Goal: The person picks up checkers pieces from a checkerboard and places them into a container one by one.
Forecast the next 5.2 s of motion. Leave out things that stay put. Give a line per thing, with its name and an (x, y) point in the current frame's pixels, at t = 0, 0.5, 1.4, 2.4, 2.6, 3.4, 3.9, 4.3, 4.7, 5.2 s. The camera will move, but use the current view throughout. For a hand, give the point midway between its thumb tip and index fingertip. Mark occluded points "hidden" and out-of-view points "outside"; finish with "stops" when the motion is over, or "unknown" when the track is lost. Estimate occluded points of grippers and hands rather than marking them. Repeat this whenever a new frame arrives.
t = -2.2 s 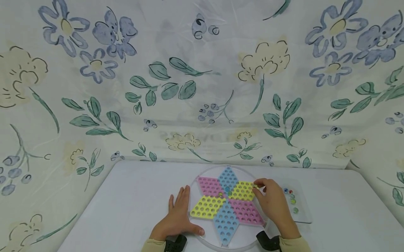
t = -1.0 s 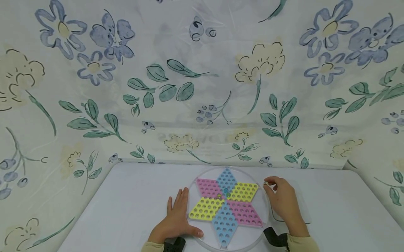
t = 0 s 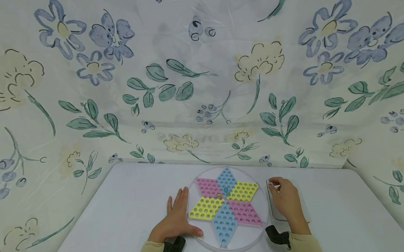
right hand: (259, 182) (258, 183) (256, 181) (244, 181) (243, 181) (226, 183) (219, 186) (218, 188) (216, 191) (216, 193)

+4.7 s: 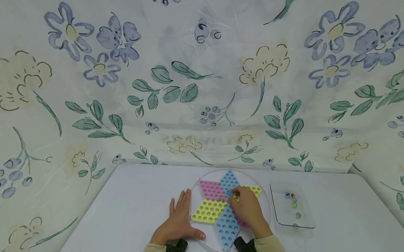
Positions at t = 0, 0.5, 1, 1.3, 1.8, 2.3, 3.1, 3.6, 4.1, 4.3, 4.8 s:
green glass marble: (232, 197) (232, 197) (231, 196) (232, 196) (234, 195) (237, 194) (242, 190) (249, 187) (256, 185) (259, 185) (264, 185)
right hand: (219, 193) (219, 195) (220, 196) (220, 195) (223, 193) (225, 191) (231, 189) (238, 186) (245, 184) (247, 184) (253, 184)

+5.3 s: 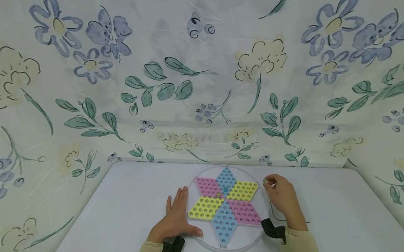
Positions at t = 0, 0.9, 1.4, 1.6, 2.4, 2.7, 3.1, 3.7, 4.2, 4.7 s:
green glass marble: (266, 181) (269, 183) (270, 183) hidden hidden hidden (286, 200) stops
right hand: (254, 181) (259, 182) (259, 182) (260, 182) (249, 179) (246, 179) (243, 180) (236, 180) (229, 182) (221, 184)

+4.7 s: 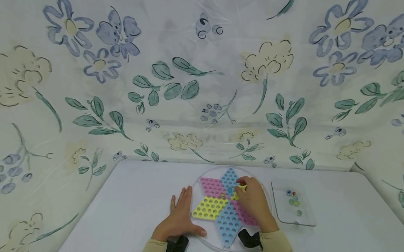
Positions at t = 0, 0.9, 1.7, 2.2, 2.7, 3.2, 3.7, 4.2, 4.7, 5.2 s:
blue glass marble: (230, 190) (230, 190) (230, 190) (231, 190) (233, 190) (236, 190) (239, 189) (244, 189) (248, 187) (254, 186)
right hand: (225, 184) (218, 187) (218, 190) (219, 189) (221, 189) (224, 189) (227, 189) (232, 188) (236, 187) (242, 184)

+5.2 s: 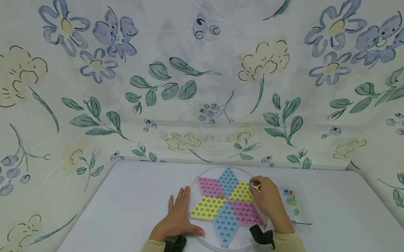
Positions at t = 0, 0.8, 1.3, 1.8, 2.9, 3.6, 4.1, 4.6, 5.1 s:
blue glass marble: (251, 185) (263, 183) (268, 184) (273, 184) (272, 185) (280, 191) (287, 196) stops
right hand: (240, 183) (251, 183) (256, 183) (261, 182) (260, 184) (254, 180) (242, 178) (232, 181) (226, 183)

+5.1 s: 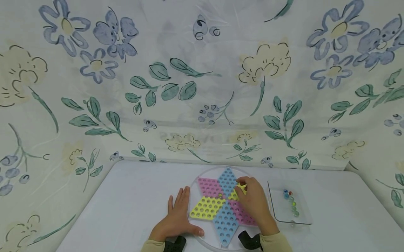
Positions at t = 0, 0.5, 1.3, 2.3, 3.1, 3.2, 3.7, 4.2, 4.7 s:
yellow glass marble: (221, 196) (221, 196) (221, 196) (220, 197) (220, 196) (221, 195) (222, 193) (225, 192) (230, 189)
right hand: (225, 184) (216, 186) (206, 192) (207, 196) (208, 194) (208, 194) (209, 193) (213, 191) (218, 188)

